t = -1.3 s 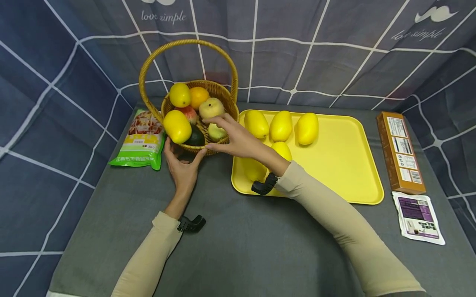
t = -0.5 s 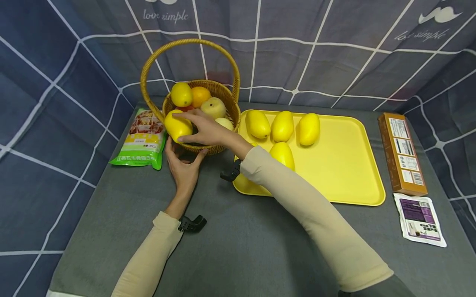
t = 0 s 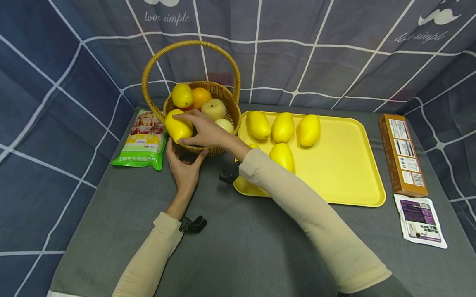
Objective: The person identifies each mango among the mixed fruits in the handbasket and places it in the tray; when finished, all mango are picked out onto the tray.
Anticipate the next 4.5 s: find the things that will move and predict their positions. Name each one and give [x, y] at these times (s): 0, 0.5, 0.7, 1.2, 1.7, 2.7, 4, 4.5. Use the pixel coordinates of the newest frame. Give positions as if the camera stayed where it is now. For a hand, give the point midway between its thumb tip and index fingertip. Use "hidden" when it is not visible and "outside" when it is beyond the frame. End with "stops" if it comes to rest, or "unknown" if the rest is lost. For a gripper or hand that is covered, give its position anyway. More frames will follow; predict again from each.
yellow mango: [178, 126] [183, 123] [189, 123] [211, 122] [247, 126] [310, 155] [311, 164] [310, 159]
right hand: [172, 128] [178, 128] [184, 128] [208, 128] [246, 135] [311, 162] [311, 171] [301, 154]

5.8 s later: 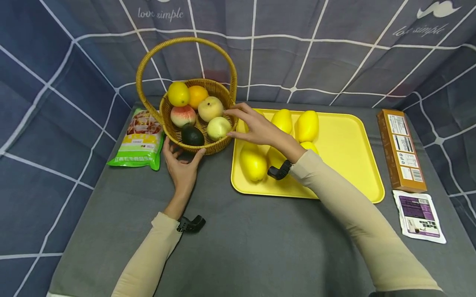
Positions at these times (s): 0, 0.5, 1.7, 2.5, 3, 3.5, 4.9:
yellow mango: [178, 94] [178, 94] [179, 94] [188, 105] [190, 108] [192, 107] [256, 111]
right hand: [223, 122] [195, 110] [172, 101] [187, 112] [186, 113] [191, 113] [258, 118]

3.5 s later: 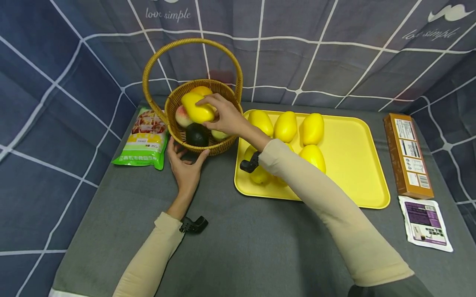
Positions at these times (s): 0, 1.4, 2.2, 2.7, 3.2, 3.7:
yellow mango: [198, 107] [262, 113] [327, 119] [344, 131] [339, 134] [340, 133]
right hand: [196, 114] [264, 120] [328, 128] [347, 135] stops

